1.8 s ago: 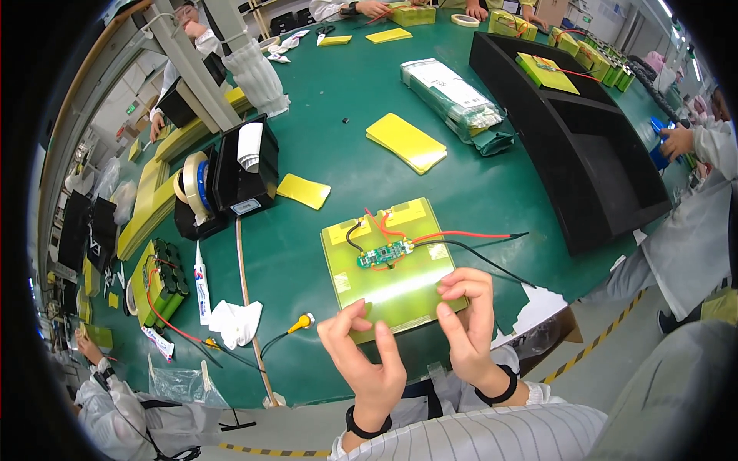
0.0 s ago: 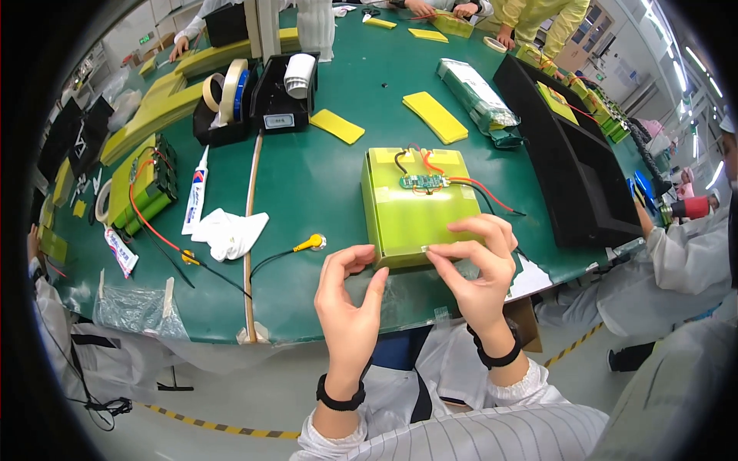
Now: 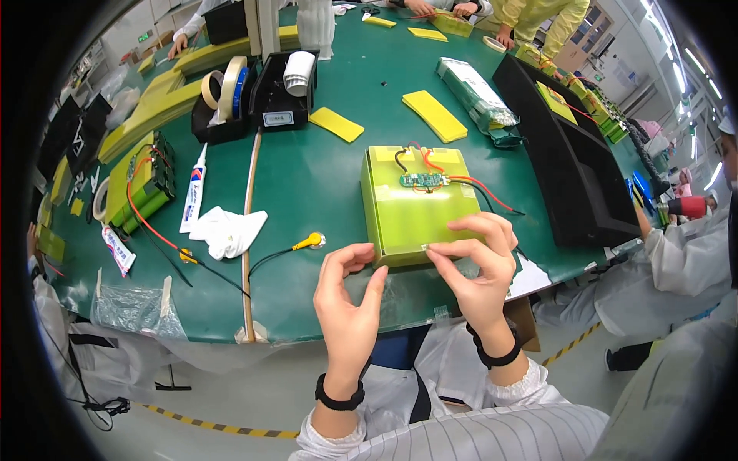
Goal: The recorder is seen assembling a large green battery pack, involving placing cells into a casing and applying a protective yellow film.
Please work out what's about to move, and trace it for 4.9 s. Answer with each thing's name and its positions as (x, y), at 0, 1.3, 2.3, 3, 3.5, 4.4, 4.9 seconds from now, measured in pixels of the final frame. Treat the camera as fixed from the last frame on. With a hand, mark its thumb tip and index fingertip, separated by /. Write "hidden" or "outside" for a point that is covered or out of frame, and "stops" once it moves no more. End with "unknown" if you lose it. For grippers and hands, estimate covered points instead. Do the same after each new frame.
green battery pack with circuit board and red and black wires: (420, 206) (423, 204) (434, 215) (421, 211) (414, 211) (423, 199) (413, 203)
left hand: (382, 271)/(368, 250) (413, 266)/(379, 234) (415, 264)/(404, 242) (382, 246)/(355, 207) (370, 234)/(358, 204) (390, 226)/(371, 196) (414, 236)/(384, 204)
right hand: (433, 255)/(439, 247) (484, 249)/(506, 224) (502, 261)/(509, 244) (471, 263)/(481, 242) (459, 270)/(471, 245) (445, 193)/(437, 182) (406, 198)/(410, 189)

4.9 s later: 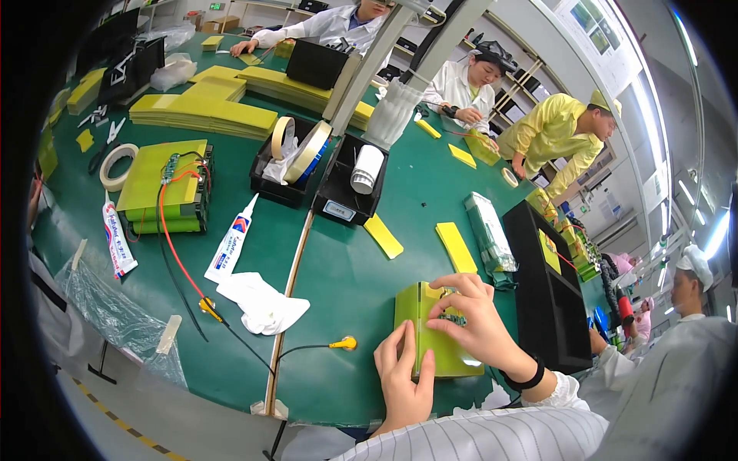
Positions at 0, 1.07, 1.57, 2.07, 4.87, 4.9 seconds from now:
left hand: (428, 355)/(411, 324) (430, 355)/(413, 324) (429, 353)/(414, 322) (426, 356)/(413, 323) (406, 349)/(400, 321) (407, 349)/(401, 321)
right hand: (432, 325)/(437, 319) (434, 316)/(442, 309) (420, 317)/(436, 305) (429, 314)/(440, 301) (465, 359)/(476, 335) (466, 361)/(476, 337)

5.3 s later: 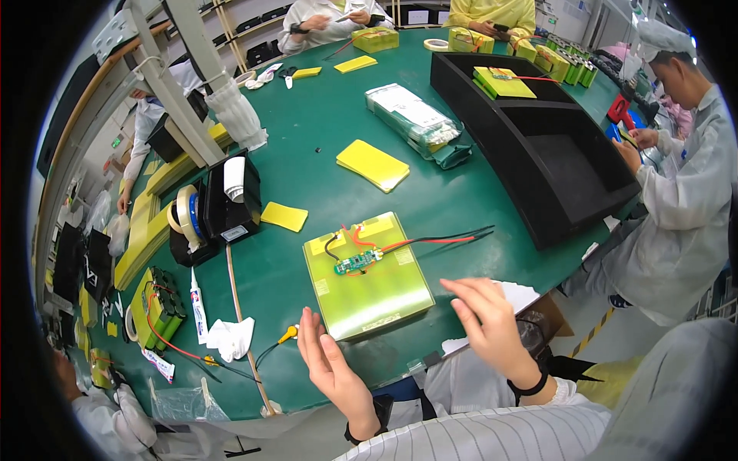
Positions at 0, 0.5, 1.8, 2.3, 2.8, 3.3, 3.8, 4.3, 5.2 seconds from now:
green battery pack with circuit board and red and black wires: (368, 277) (362, 276) (372, 278) (385, 274) (427, 257) (428, 256) (400, 268) (391, 268) (366, 278)
left hand: (322, 337)/(309, 311) (311, 333)/(307, 308) (321, 334)/(315, 311) (382, 342)/(332, 313) (347, 360)/(312, 342) (363, 357)/(335, 330) (389, 364)/(367, 333) (382, 366)/(357, 333) (255, 390)/(247, 388)
right hand: (457, 302)/(449, 282) (422, 317)/(426, 283) (426, 304)/(431, 261) (450, 284)/(444, 257) (471, 272)/(465, 246) (472, 272)/(467, 246) (470, 273)/(465, 246) (466, 275)/(459, 251) (362, 424)/(343, 386)

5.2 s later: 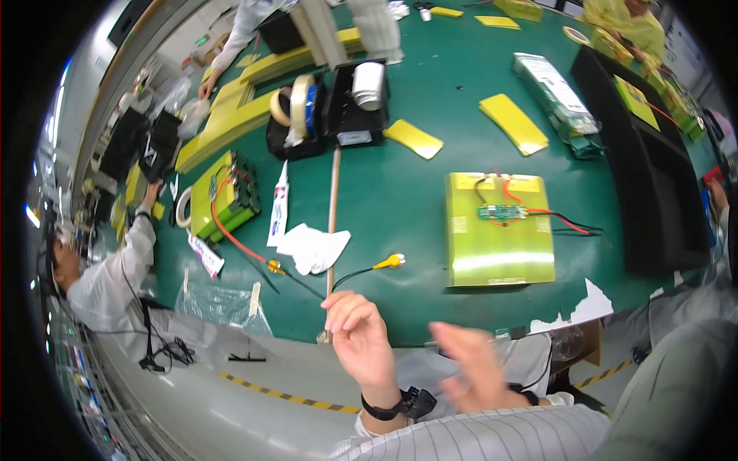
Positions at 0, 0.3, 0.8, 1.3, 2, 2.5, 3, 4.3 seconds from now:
green battery pack with circuit board and red and black wires: (499, 229) (499, 229) (499, 229) (496, 230) (498, 229) (506, 231) (504, 230) (499, 279)
left hand: (328, 311)/(319, 307) (358, 327)/(357, 316) (409, 285)/(409, 253) (419, 284)/(414, 273) (421, 292)/(417, 277) (408, 275)/(406, 273) (420, 229)/(430, 219) (428, 315)/(405, 265)
right hand: (438, 379)/(440, 335) (404, 398)/(423, 343) (517, 314)/(523, 305) (521, 289)/(529, 284) (522, 287)/(532, 291) (556, 269)/(551, 276) (542, 241)/(528, 226) (522, 326)/(536, 259)

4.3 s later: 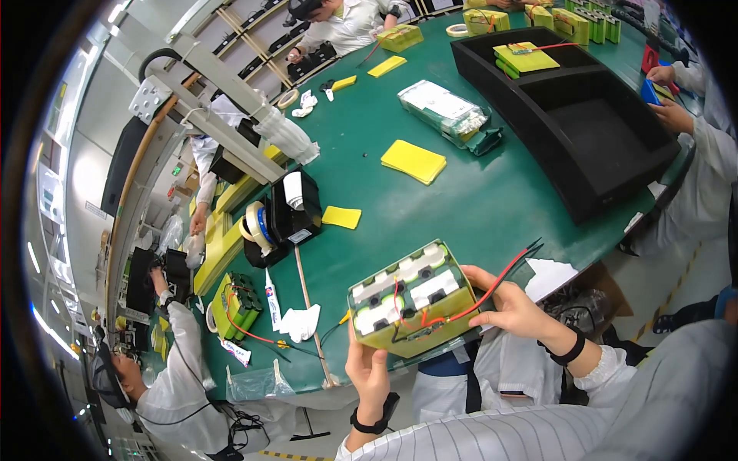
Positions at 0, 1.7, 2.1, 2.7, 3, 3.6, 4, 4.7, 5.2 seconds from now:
green battery pack with circuit board and red and black wires: (413, 301) (396, 298) (388, 304) (394, 299) (394, 299) (395, 299) (385, 308) (402, 285) (410, 278)
left hand: (382, 345)/(356, 315) (367, 353)/(348, 347) (358, 362)/(340, 355) (360, 360)/(343, 350) (365, 360)/(347, 351) (368, 360)/(350, 350) (348, 357)/(350, 350) (334, 354)/(339, 348) (338, 349)/(321, 335)
right hand: (469, 328)/(456, 268) (450, 317)/(446, 296) (447, 322)/(446, 301) (448, 320)/(448, 298) (448, 321)/(447, 298) (452, 320)/(451, 301) (475, 308)/(481, 290) (456, 303)/(459, 287) (438, 305)/(446, 288)

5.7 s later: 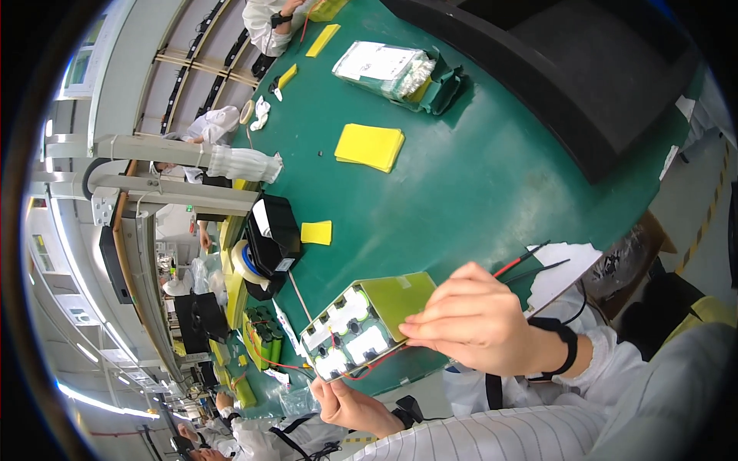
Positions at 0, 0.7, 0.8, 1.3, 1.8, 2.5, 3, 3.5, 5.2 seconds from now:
green battery pack with circuit board and red and black wires: (367, 324) (367, 323) (368, 323) (368, 317) (395, 304) (414, 302) (433, 308) (457, 307) (442, 306)
left hand: (330, 379)/(335, 371) (325, 375)/(317, 363) (326, 374)/(315, 361) (359, 361)/(337, 359) (368, 360)/(357, 355) (398, 356)/(363, 359) (408, 350)/(374, 355) (409, 327)/(387, 312) (346, 336)/(355, 309)
right hand: (416, 343)/(407, 332) (432, 343)/(410, 328) (423, 350)/(407, 329) (438, 316)/(430, 310) (499, 276)/(499, 272) (506, 283)/(513, 280) (520, 289)/(525, 291) (534, 323)/(566, 322) (491, 307)/(496, 294)

